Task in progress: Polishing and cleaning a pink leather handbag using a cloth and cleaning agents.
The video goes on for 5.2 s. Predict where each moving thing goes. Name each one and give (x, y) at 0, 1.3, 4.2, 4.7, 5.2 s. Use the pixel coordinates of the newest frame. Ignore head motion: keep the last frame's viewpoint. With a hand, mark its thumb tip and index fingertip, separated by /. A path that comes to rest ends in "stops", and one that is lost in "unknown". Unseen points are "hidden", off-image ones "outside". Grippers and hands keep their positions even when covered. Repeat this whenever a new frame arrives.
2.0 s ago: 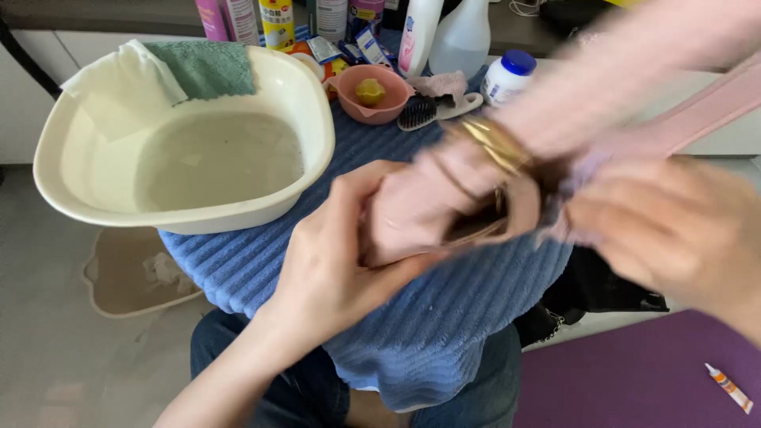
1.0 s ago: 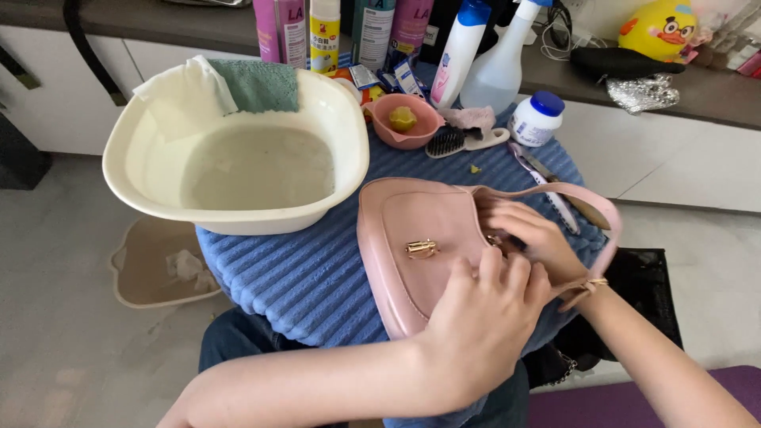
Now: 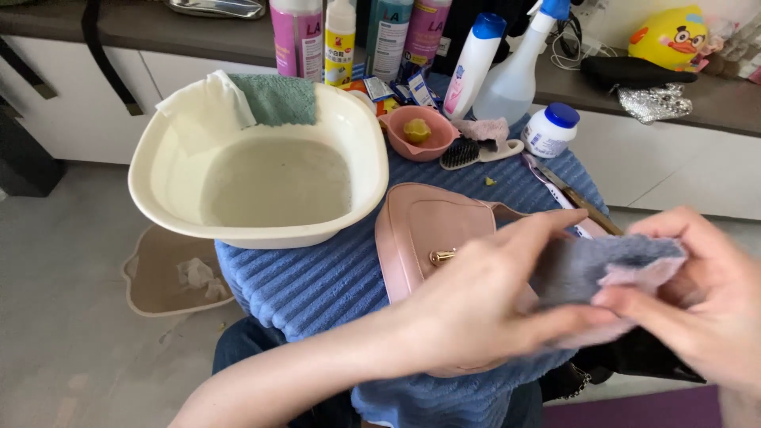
gray and pink cloth: (606, 279) (311, 60) (354, 133) stops
pink and gray fluffy cloth: (484, 131) (484, 131) hidden (575, 96) (617, 337)
left hand: (598, 323)/(580, 212) (297, 5)/(274, 43) (513, 126)/(499, 116) (605, 51)/(595, 47) (638, 342)/(618, 325)
right hand: (598, 302)/(620, 248) (359, 31)/(345, 10) unknown

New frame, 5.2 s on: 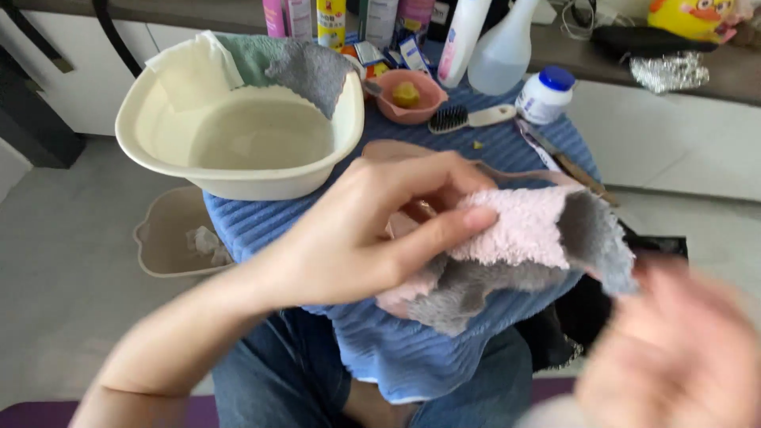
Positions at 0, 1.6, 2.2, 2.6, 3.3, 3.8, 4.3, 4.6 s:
pink leather handbag: (416, 214) (416, 214) (416, 214) (425, 232) (456, 209) (420, 192) (422, 196) (401, 192)
pink and gray fluffy cloth: (517, 244) (524, 403) (572, 343) (549, 347) (616, 202) (605, 190) (542, 202) (503, 185)
left hand: (490, 214)/(492, 213) (451, 327)/(471, 327) (522, 165)/(488, 136) (510, 156)/(479, 166) (463, 69)/(452, 84) (418, 90)/(401, 112) (398, 118)/(405, 135) (416, 159)/(420, 99)
right hand: outside/(576, 341) (540, 370)/(530, 372) (621, 299)/(583, 299) (565, 301)/(562, 292) (632, 157)/(593, 140) (665, 172)/(672, 156) (545, 233)/(583, 189) (468, 227)/(495, 180)

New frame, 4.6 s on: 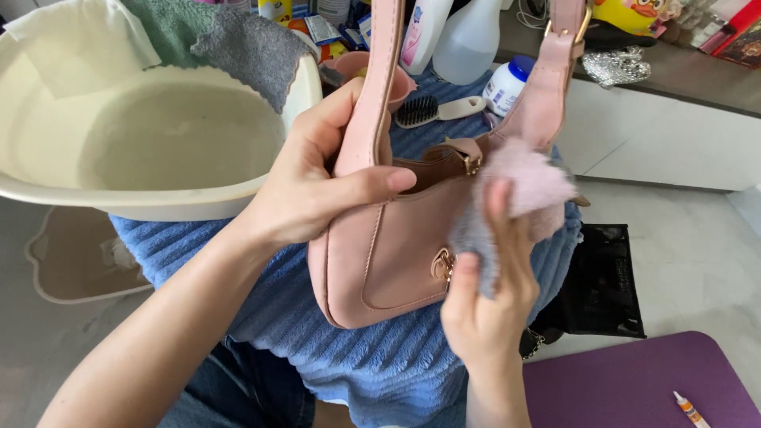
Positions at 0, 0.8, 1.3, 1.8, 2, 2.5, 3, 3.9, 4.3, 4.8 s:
pink leather handbag: (410, 238) (434, 246) (416, 249) (419, 274) (416, 264) (393, 269) (431, 240) (400, 257) (439, 234) (434, 238)
pink and gray fluffy cloth: (511, 202) (614, 324) (542, 180) (483, 207) (475, 207) (435, 201) (400, 234) (431, 180) (370, 229) (395, 266)
left hand: (411, 176)/(412, 93) (398, 169)/(405, 109) (393, 152)/(399, 104) (373, 202)/(330, 146) (429, 359)/(388, 277) (417, 341)/(399, 314) (367, 308)/(356, 294) (398, 361)/(333, 201) (385, 367)/(324, 199) (380, 353)/(363, 232)
right hand: (471, 254)/(499, 194) (647, 238)/(670, 237) (528, 248)/(553, 174) (514, 239)/(492, 201) (497, 232)/(473, 205) (408, 274)/(392, 209) (381, 307)/(363, 281) (403, 248)/(371, 206) (342, 351)/(324, 265) (412, 370)/(366, 328)

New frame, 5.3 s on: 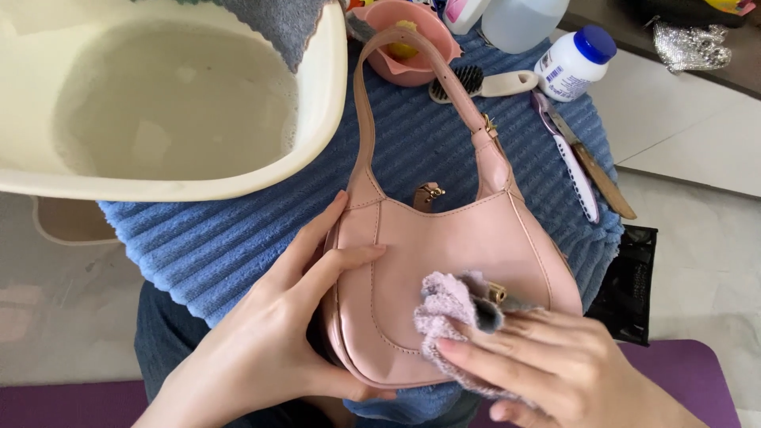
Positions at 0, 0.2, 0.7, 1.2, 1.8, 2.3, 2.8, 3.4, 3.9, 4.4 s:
pink leather handbag: (449, 276) (443, 278) (456, 279) (455, 291) (453, 281) (452, 279) (453, 282) (450, 301) (474, 292) (465, 290)
pink and gray fluffy cloth: (464, 319) (502, 297) (602, 288) (482, 290) (551, 292) (554, 265) (531, 314) (423, 238) (463, 257) (597, 221)
left hand: (383, 397)/(380, 248) (382, 398)/(379, 248) (388, 399)/(376, 252) (390, 400)/(382, 254) (392, 398)/(382, 249) (394, 395)/(383, 246) (391, 398)/(373, 251) (394, 407)/(367, 221) (396, 403)/(372, 228) (399, 412)/(386, 258)
right hand: (493, 414)/(450, 345) (515, 389)/(475, 318) (665, 310)/(600, 274) (491, 415)/(446, 317) (624, 338)/(562, 325) (585, 317)/(541, 278) (548, 353)/(535, 328) (446, 257)/(400, 226) (474, 399)/(433, 357) (714, 177)/(637, 173)

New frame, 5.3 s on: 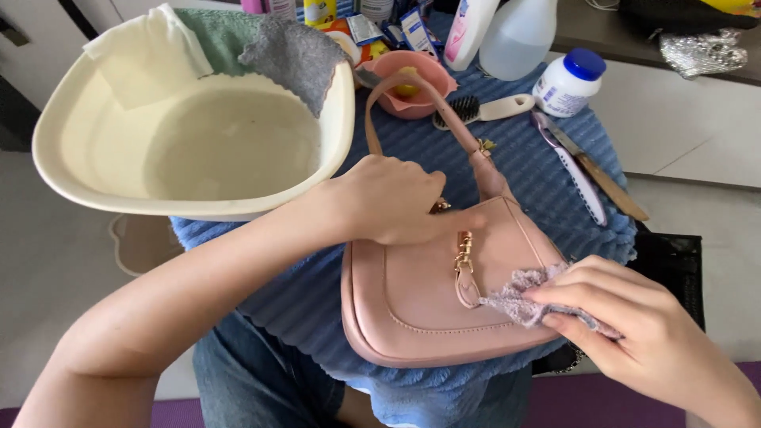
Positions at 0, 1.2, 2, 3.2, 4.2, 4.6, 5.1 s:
pink leather handbag: (458, 279) (462, 235) (450, 234) (452, 238) (449, 235) (456, 238) (445, 230)
pink and gray fluffy cloth: (541, 303) (630, 124) (535, 234) (586, 277) (550, 248) (537, 192) (521, 234)
left hand: (488, 216)/(421, 211) (463, 158)/(439, 174) (454, 161)/(435, 176) (453, 162)/(435, 176) (453, 163)/(436, 178) (470, 187)/(457, 178) (386, 302)/(369, 259)
right hand: (550, 322)/(528, 294) (590, 121)/(599, 136) (532, 278)/(526, 263) (590, 257)/(552, 248) (560, 280)/(547, 241) (547, 217)/(540, 189) (487, 301)/(521, 225)

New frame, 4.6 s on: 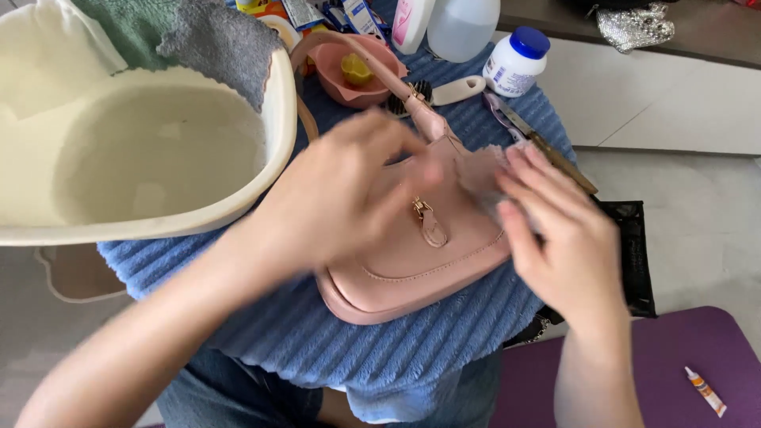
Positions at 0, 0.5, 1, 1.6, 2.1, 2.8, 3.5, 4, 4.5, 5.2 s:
pink leather handbag: (416, 235) (404, 226) (405, 223) (409, 225) (404, 229) (421, 220) (422, 223) stops
pink and gray fluffy cloth: (493, 178) (481, 224) (382, 261) (305, 283) (356, 276) (347, 213) (351, 185) (371, 283) (415, 273) (366, 217)
left hand: (425, 180)/(411, 171) (349, 309)/(325, 266) (347, 313)/(309, 265) (284, 322)/(286, 267) (414, 416)/(404, 319) (382, 280)/(321, 191) (389, 234)/(324, 154) (436, 412)/(383, 262) (457, 403)/(454, 260) (420, 318)/(363, 191)
right hand: (505, 204)/(496, 176) (452, 298)/(481, 214) (323, 394)/(379, 261) (258, 372)/(276, 297) (435, 277)/(421, 240) (474, 247)/(457, 222) stops

